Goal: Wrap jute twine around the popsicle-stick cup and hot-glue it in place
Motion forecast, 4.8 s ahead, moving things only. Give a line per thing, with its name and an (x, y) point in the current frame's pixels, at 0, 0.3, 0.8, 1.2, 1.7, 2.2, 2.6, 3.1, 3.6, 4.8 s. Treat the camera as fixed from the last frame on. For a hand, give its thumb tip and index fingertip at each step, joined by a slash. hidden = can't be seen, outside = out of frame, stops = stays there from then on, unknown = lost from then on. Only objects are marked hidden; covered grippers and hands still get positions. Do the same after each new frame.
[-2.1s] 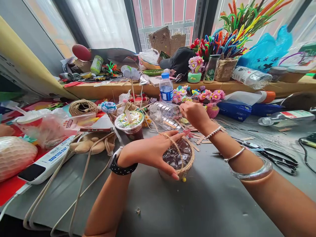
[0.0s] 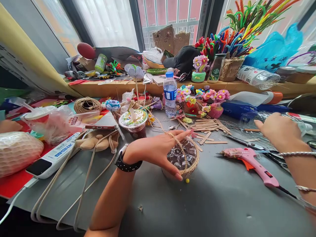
popsicle-stick cup: hidden (181, 159) (180, 160) (174, 150) stops
jute twine strand: hidden (181, 146) (186, 145) (190, 155) (192, 142) (190, 140) (189, 138) (193, 137) (193, 135) (192, 138)
large clear ribbed plastic bottle: (262, 123) (272, 126) stops
right hand: (254, 118)/(271, 114) (212, 124)/(211, 127) (189, 149)/(194, 153) (197, 150)/(203, 154) (195, 142)/(200, 146) (190, 139)/(194, 143) (190, 138)/(194, 141) (195, 139)/(197, 142) (195, 137)/(195, 141) (193, 139)/(196, 143)

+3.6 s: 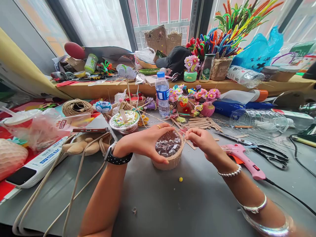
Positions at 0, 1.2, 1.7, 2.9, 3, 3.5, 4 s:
popsicle-stick cup: (167, 150) (167, 150) (167, 150) (167, 152) (167, 152) (166, 152) (164, 158)
jute twine strand: (184, 135) (183, 138) (183, 138) (183, 139) (183, 139) (180, 138) (178, 139)
left hand: (168, 166)/(177, 132) (168, 166)/(179, 134) (165, 168)/(179, 136) (167, 160)/(182, 138) (173, 157)/(182, 135) (174, 163)/(177, 134) (182, 153)/(176, 135)
right hand: (186, 136)/(187, 140) (184, 138)/(188, 142) (185, 141)/(187, 143) (181, 140)/(185, 144) (185, 138)/(188, 141) (241, 149)/(237, 150) (229, 158)/(240, 164)

